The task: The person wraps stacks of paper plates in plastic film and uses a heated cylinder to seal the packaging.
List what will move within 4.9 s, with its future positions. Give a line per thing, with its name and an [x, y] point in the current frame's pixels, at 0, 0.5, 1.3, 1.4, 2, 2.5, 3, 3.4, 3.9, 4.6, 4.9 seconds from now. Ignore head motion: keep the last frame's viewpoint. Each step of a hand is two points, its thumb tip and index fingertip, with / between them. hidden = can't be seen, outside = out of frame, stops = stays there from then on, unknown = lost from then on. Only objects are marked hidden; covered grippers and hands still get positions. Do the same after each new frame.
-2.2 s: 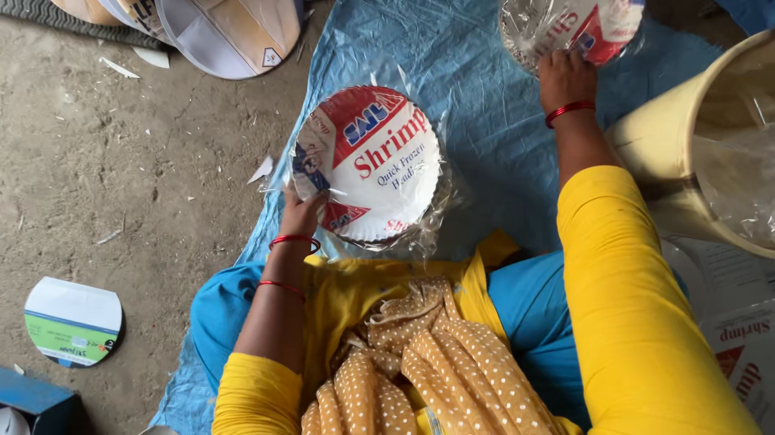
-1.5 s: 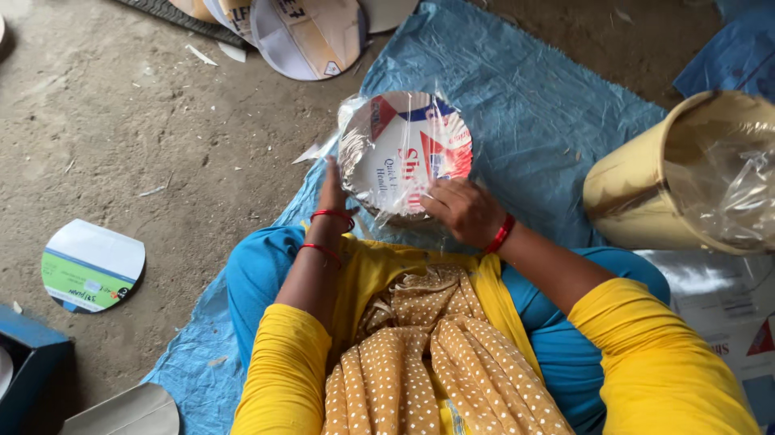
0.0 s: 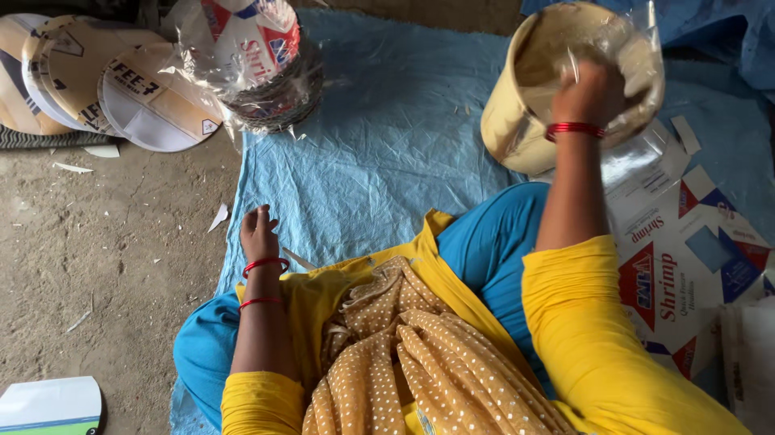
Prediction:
bunch of clear plastic bags: [612, 73] [380, 230] [392, 224] [388, 230] [365, 124] [580, 65] [549, 103] stops
single clear plastic bag: hidden hidden hidden hidden [342, 209] [315, 198] [331, 193] [349, 187] [392, 135] [347, 203] [338, 230]
left hand: [259, 209]/[268, 207] [338, 236]/[322, 212] [305, 228]/[300, 239] [301, 228]/[301, 239] [299, 228]/[293, 240] [285, 232]/[283, 228] [297, 226]/[286, 199] [308, 239]/[290, 201] [368, 233]/[297, 191] [281, 218]/[278, 219] [293, 217]/[292, 220]
right hand: [564, 76]/[580, 67] [368, 184]/[355, 193] [382, 147]/[385, 139] [363, 215]/[361, 196] [432, 94]/[412, 113] [554, 125]/[570, 114] [375, 163]/[371, 148] [367, 154]/[364, 162] [404, 125]/[388, 132] [387, 151]/[419, 102] [352, 249]/[337, 208]

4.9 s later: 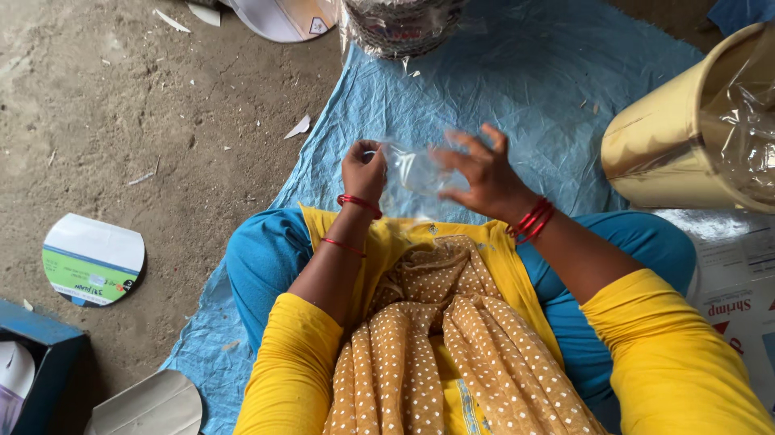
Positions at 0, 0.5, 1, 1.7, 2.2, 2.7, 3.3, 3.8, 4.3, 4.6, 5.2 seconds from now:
single clear plastic bag: [418, 175] [468, 162] [480, 160] [452, 162] [465, 129] [465, 155] [460, 118] [545, 99] [483, 124] stops
left hand: [381, 146]/[378, 148] [413, 176]/[415, 177] [432, 180]/[420, 191] [412, 171]/[395, 182] [388, 144]/[387, 158] [413, 151]/[417, 138] [365, 151]/[376, 129] [407, 173]/[418, 164] [405, 173]/[419, 164] [393, 177]/[402, 168] [381, 174]/[391, 167]
right hand: [436, 199]/[440, 153] [523, 106]/[522, 110] [517, 108]/[518, 110] [494, 150]/[505, 153] [557, 93]/[572, 83] [519, 117]/[508, 110] [481, 148]/[487, 101] [502, 106]/[516, 78] [492, 160]/[481, 126] [599, 213]/[610, 189] [670, 285]/[655, 274]

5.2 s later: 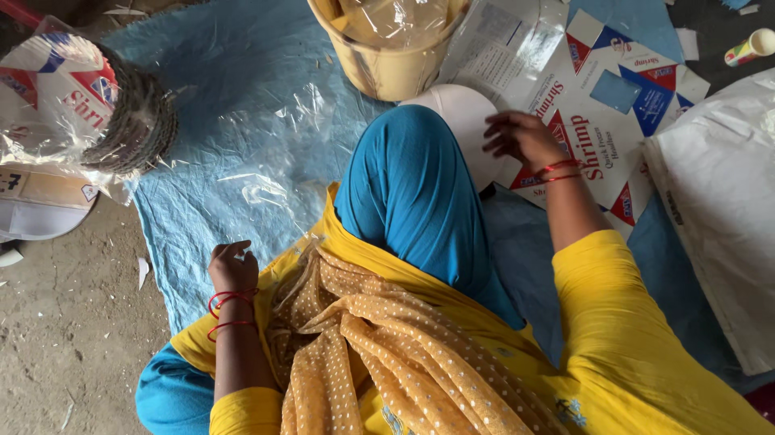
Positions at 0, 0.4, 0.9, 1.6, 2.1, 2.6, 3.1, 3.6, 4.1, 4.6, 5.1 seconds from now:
white paper disc: [466, 127] [459, 120] [465, 125] [429, 101] [428, 102] [465, 120] [471, 59] stops
black smartphone: [487, 191] [487, 191] [484, 169] [479, 136] [482, 138] hidden hidden hidden hidden hidden hidden
left hand: [248, 253]/[248, 242] [247, 252]/[249, 241] [248, 250]/[250, 239] [250, 248]/[250, 236] [250, 244]/[250, 234] [251, 242]/[250, 231] [254, 245]/[252, 235] [247, 247]/[240, 238] [252, 248]/[241, 236] [278, 224]/[265, 214] [280, 246]/[269, 239]
right hand: [509, 118]/[496, 119] [485, 129]/[478, 122] [447, 159]/[475, 136] [457, 145]/[455, 132] [452, 158]/[452, 133] [486, 141]/[516, 117] [459, 149]/[460, 144] [482, 181]/[481, 178] [441, 115]/[452, 106] [429, 114]/[451, 105] [513, 97]/[527, 109]

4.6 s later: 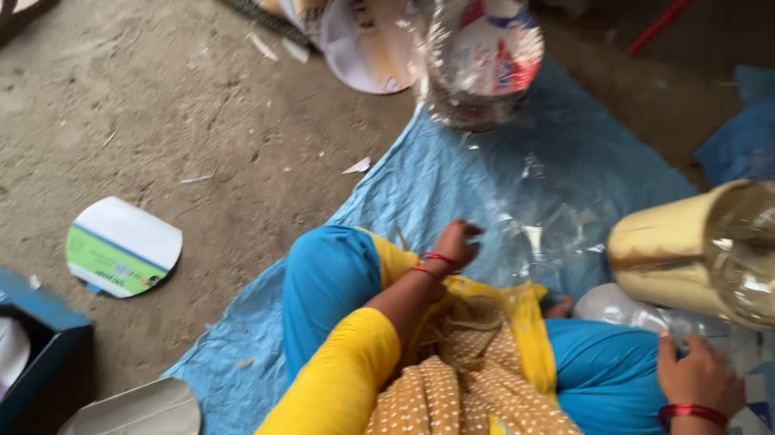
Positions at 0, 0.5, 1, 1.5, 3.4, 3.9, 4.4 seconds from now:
left hand: [482, 243]/[485, 228] [469, 255]/[473, 244] [485, 282]/[492, 271] [469, 283]/[486, 273] [471, 232]/[485, 224] [475, 238]/[489, 233] [483, 252]/[492, 240]
right hand: [674, 337]/[688, 350] [723, 399]/[700, 410] [627, 402]/[645, 388] [565, 377]/[559, 348] [682, 430]/[671, 411] [604, 326]/[598, 306] [547, 297]/[540, 277]

